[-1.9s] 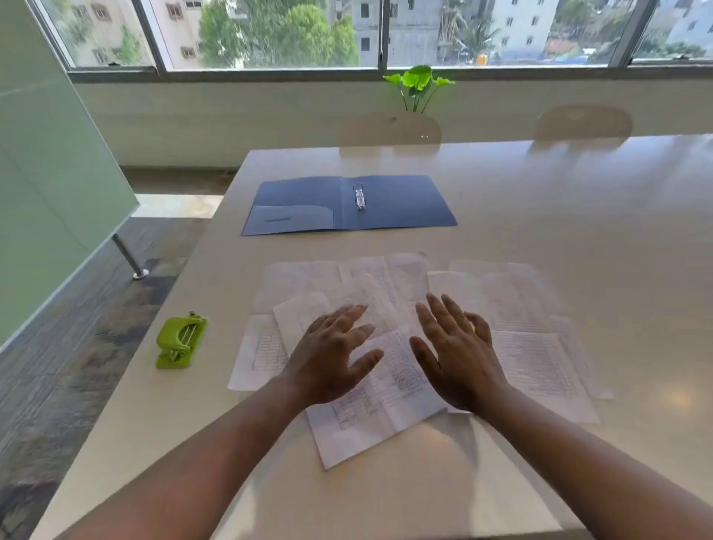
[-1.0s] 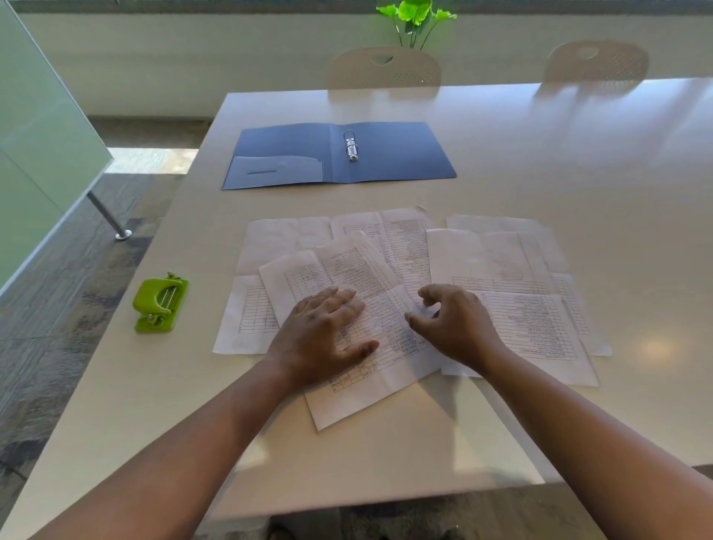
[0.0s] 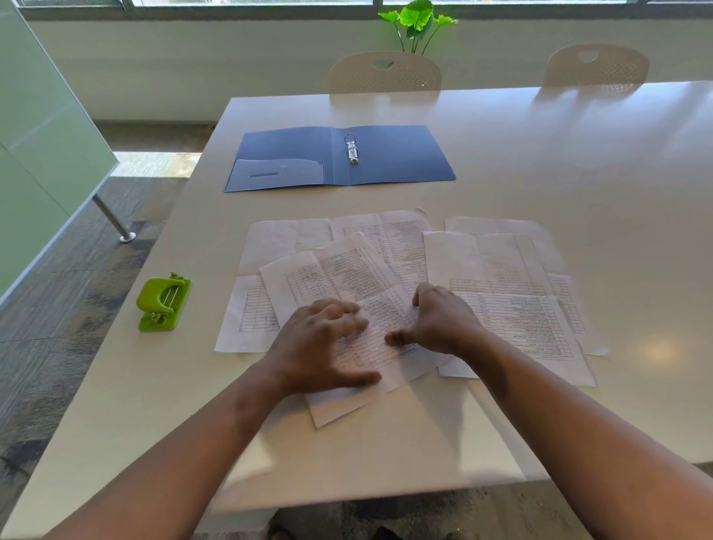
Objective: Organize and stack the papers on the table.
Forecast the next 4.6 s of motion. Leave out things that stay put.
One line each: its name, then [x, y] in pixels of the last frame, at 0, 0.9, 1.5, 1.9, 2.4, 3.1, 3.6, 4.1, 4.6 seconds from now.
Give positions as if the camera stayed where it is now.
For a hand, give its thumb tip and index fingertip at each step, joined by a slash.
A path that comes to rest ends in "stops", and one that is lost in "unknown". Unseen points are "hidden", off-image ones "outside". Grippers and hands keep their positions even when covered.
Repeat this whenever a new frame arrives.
printed paper sheet: [349, 321] [346, 314] [355, 299] [369, 212] [388, 208] [504, 252] [499, 260] [520, 245] [517, 246]
printed paper sheet: [504, 303] [504, 303] [504, 303] [504, 303] [504, 303] [504, 303] [575, 330] [570, 322] [546, 255]
left hand: [379, 382]/[367, 316] [377, 419]/[377, 309] [366, 257]/[377, 232] [325, 177]/[323, 202] [326, 210]/[342, 211] [420, 280]/[422, 275] [424, 270]/[439, 272] [439, 267]/[453, 274] [425, 245]/[421, 236]
right hand: [382, 341]/[415, 305] [390, 321]/[401, 298] [414, 258]/[404, 267] [455, 211]/[539, 161] [455, 221]/[443, 217] [542, 279]/[536, 275] [541, 286]/[535, 282] [558, 286]/[541, 277] [559, 275]/[548, 270]

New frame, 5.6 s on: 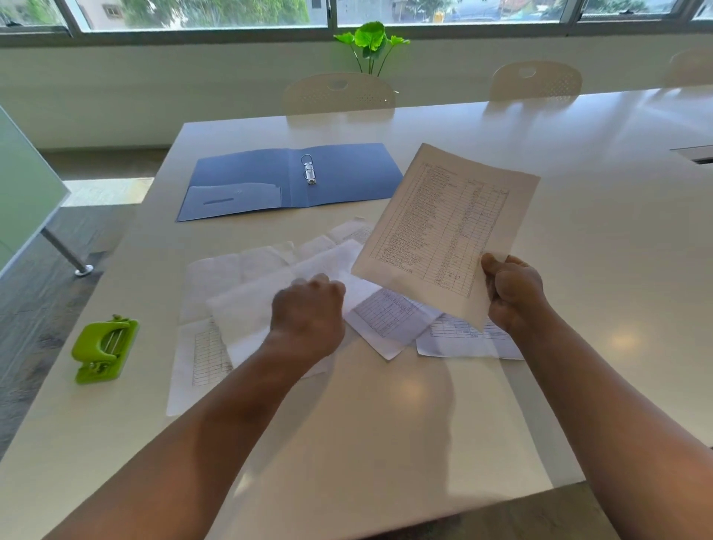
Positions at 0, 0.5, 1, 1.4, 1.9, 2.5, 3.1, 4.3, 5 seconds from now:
printed paper sheet: [448, 232] [422, 258] [409, 282] [409, 277] [381, 247] [360, 224] [353, 228] [348, 236] [355, 282]
printed paper sheet: [292, 303] [310, 339] [313, 332] [309, 319] [276, 248] hidden hidden hidden hidden
left hand: [333, 307]/[330, 296] [343, 298]/[327, 307] [328, 296]/[289, 279] [303, 278]/[294, 274] [290, 234]/[306, 231] [302, 226]/[300, 216] [312, 234]/[309, 216] [311, 257]/[314, 240] [288, 291]/[290, 300]
right hand: [480, 263]/[475, 254] [461, 275]/[460, 271] [455, 288]/[453, 285] [454, 287]/[451, 285] [435, 262]/[425, 261] [410, 241]/[416, 230] [388, 251]/[386, 236] [380, 263]/[373, 247] [388, 267]/[378, 270]

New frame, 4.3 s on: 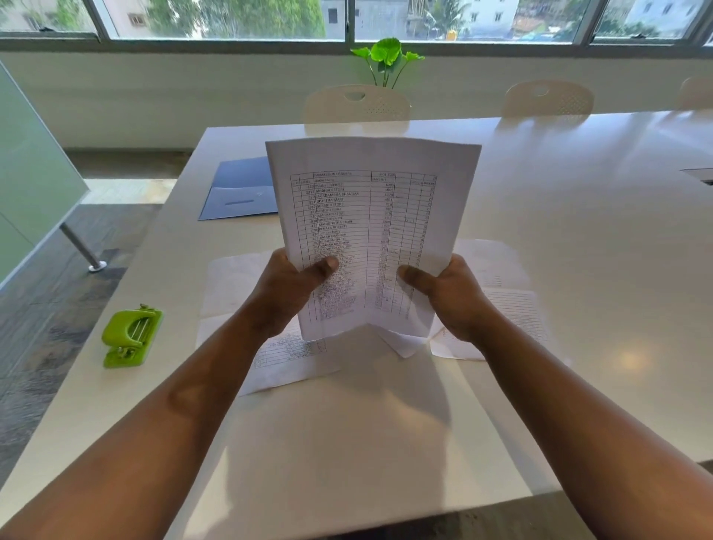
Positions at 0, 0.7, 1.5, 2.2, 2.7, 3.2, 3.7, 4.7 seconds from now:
printed paper sheet: [370, 237] [372, 282] [401, 286] [403, 285] [403, 286] [402, 279] [376, 251] [358, 226]
printed paper sheet: [258, 328] [258, 328] [278, 350] [312, 371] [273, 343] [272, 281] [262, 239] [225, 114]
left hand: [334, 255]/[337, 239] [307, 288]/[308, 297] [330, 331]/[319, 303] [337, 336]/[309, 317] [279, 267]/[280, 265] [268, 212]/[272, 210] [275, 196]/[285, 193] [292, 207]/[285, 189]
right hand: [399, 264]/[393, 249] [405, 269]/[394, 272] [429, 292]/[423, 286] [432, 293]/[426, 286] [431, 292]/[426, 286] [431, 286]/[424, 278] [410, 263]/[403, 250] [390, 232]/[397, 211]

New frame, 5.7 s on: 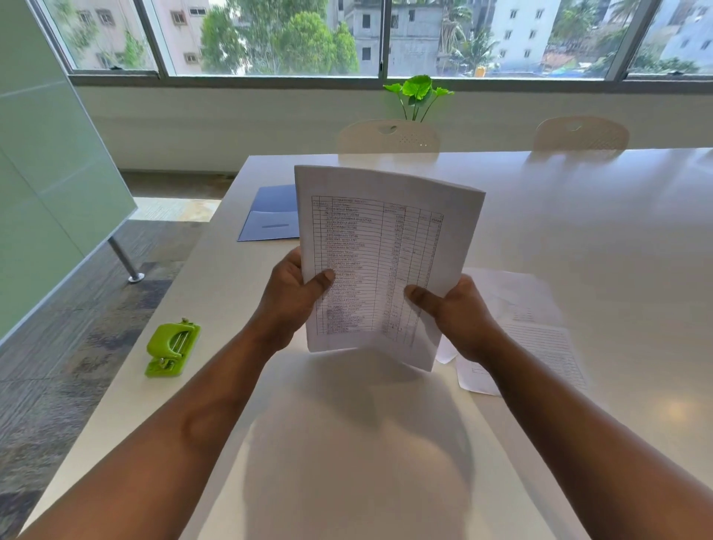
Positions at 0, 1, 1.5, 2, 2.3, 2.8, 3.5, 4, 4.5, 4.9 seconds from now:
printed paper sheet: [381, 265] [380, 308] [374, 326] [372, 326] [373, 325] [370, 325] [372, 325] [371, 325] [372, 326] [378, 326]
printed paper sheet: [518, 328] [518, 328] [522, 331] [533, 341] [541, 334] [555, 346] [565, 333] [584, 344] [588, 324] [522, 333]
left hand: [333, 266]/[331, 250] [343, 297]/[347, 295] [340, 313]/[342, 312] [339, 317]/[338, 316] [339, 318]/[339, 316] [339, 319]/[338, 317] [340, 316]/[339, 313] [339, 317]/[337, 314] [341, 316]/[340, 313] [345, 313]/[344, 311]
right hand: [408, 284]/[403, 268] [440, 300]/[441, 301] [503, 341]/[543, 329] [526, 369]/[567, 345] [567, 354]/[576, 340] [606, 348]/[599, 348] [636, 336]/[619, 337] [633, 313]/[624, 330] [633, 305]/[626, 298] [505, 289]/[505, 268]

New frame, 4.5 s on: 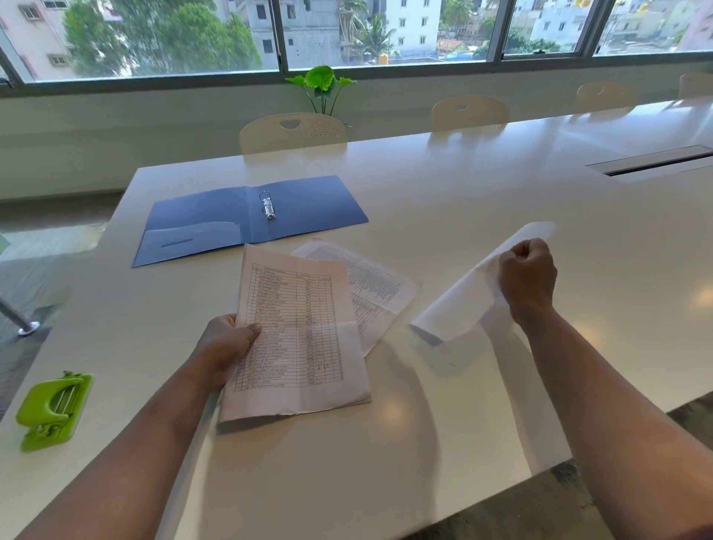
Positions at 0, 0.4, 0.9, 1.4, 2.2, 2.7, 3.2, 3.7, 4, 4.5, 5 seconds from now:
printed paper sheet: [294, 331] [300, 330] [272, 355] [272, 361] [261, 407] hidden hidden hidden hidden hidden hidden
printed paper sheet: [479, 289] [416, 313] [345, 342] [347, 342] [322, 343] [302, 319] [267, 267] [264, 272] [268, 277] [261, 317] [264, 327]
printed paper sheet: [368, 289] [368, 289] [368, 289] [368, 289] [368, 289] [368, 289] [368, 289] [368, 289] [368, 289] [362, 293] [356, 304]
left hand: [259, 328]/[257, 325] [262, 324]/[262, 322] [274, 335]/[281, 332] [274, 343]/[280, 338] [274, 326]/[281, 332] [248, 308]/[259, 309] [215, 279]/[216, 268] [223, 295]/[223, 277] [228, 300]/[234, 285] [222, 324]/[223, 312] [223, 337]/[227, 323]
right hand: [516, 263]/[511, 258] [409, 270]/[405, 250] [283, 314]/[293, 290] [388, 296]/[415, 272] [371, 293]/[370, 280] [349, 293]/[355, 272] [316, 286]/[308, 265] [313, 294]/[303, 271] [316, 298]/[308, 278] [344, 317]/[354, 293] [382, 331]/[360, 327]

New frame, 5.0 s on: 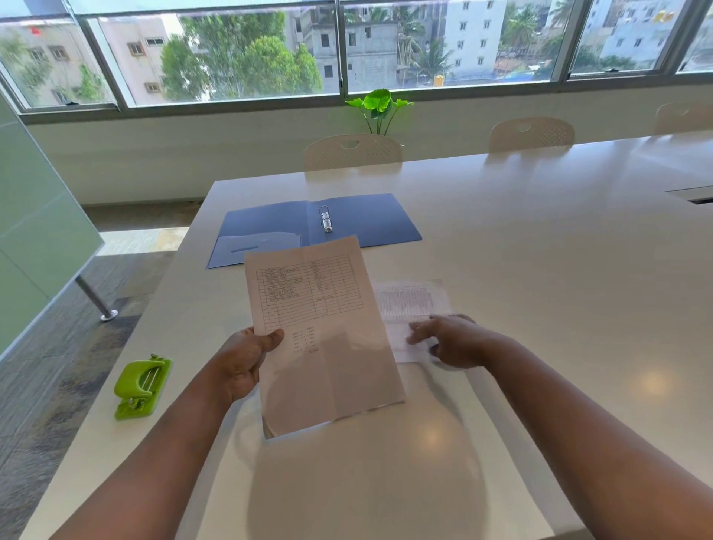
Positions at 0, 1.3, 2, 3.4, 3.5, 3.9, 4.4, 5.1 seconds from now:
printed paper sheet: [323, 332] [323, 351] [324, 351] [323, 349] [322, 349] [322, 349] [296, 344] hidden
printed paper sheet: [407, 320] [415, 355] [426, 362] [439, 332] [443, 328] [450, 310] [370, 323] [349, 279]
left hand: [283, 338]/[288, 325] [286, 348]/[290, 342] [286, 348]/[290, 345] [286, 348]/[289, 345] [286, 348]/[288, 345] [288, 347]/[291, 344] [302, 316]/[313, 316] [303, 292]/[307, 279]
right hand: [433, 348]/[410, 342] [416, 335]/[420, 305] [418, 348]/[441, 313] [480, 305]/[476, 313] [489, 301]/[486, 311] [495, 296]/[492, 302] [420, 302]/[415, 307] [396, 281]/[392, 266]

